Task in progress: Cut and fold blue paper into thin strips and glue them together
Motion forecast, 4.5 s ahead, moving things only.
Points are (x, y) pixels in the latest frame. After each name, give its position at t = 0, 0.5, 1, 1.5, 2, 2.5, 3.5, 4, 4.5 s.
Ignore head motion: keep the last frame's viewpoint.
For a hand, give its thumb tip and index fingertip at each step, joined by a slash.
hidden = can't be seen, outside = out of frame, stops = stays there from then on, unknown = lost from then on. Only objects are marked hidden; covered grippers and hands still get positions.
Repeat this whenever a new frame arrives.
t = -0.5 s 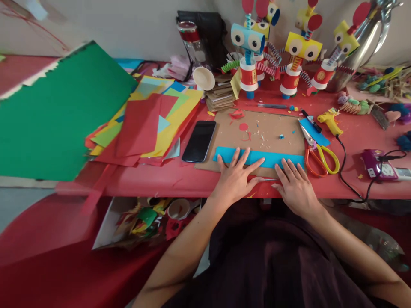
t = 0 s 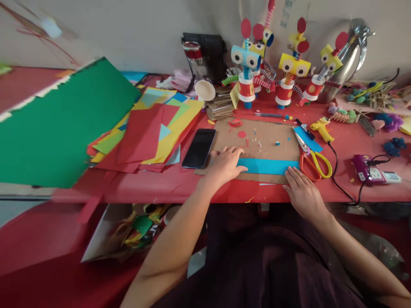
long blue paper strip: (260, 166) (256, 144) (247, 147) (233, 134) (229, 123) (230, 134) (234, 127) (235, 127) (233, 136)
left hand: (244, 167)/(244, 158) (255, 160)/(247, 164) (244, 117)/(239, 118) (204, 103)/(199, 106) (241, 114)/(237, 115) (207, 102)/(201, 108) (209, 96)/(219, 97) (217, 103)/(212, 107) (203, 102)/(199, 108)
right hand: (284, 184)/(283, 172) (271, 161)/(272, 150) (249, 154)/(257, 160) (257, 144)/(265, 154) (256, 140)/(261, 149) (257, 146)/(268, 153) (258, 143)/(266, 153) (269, 132)/(256, 145) (256, 152)/(256, 155)

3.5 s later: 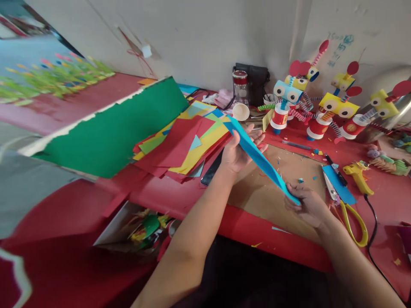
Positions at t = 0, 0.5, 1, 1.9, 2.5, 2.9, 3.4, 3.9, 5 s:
red and yellow handled scissors: (340, 204) (340, 204) (340, 204) (340, 204) (340, 204) (334, 197) (341, 209) (308, 176) (291, 187)
long blue paper strip: (262, 161) (263, 159) (258, 166) (258, 148) (265, 148) (249, 139) (242, 132) (242, 136) (242, 128)
left hand: (246, 127)/(254, 127) (251, 133)/(245, 133) (238, 128)/(233, 132) (273, 152)/(273, 144) (275, 157)/(266, 155) (261, 149)/(251, 148) (257, 146)/(246, 147) (248, 138)/(238, 135) (250, 133)/(241, 130)
right hand: (285, 186)/(290, 195) (298, 173)/(280, 181) (279, 192)/(278, 192) (282, 182)/(277, 190) (280, 180)/(281, 191) (326, 201)/(324, 210) (349, 232)/(342, 210) (329, 199)/(299, 187) (306, 182)/(276, 194)

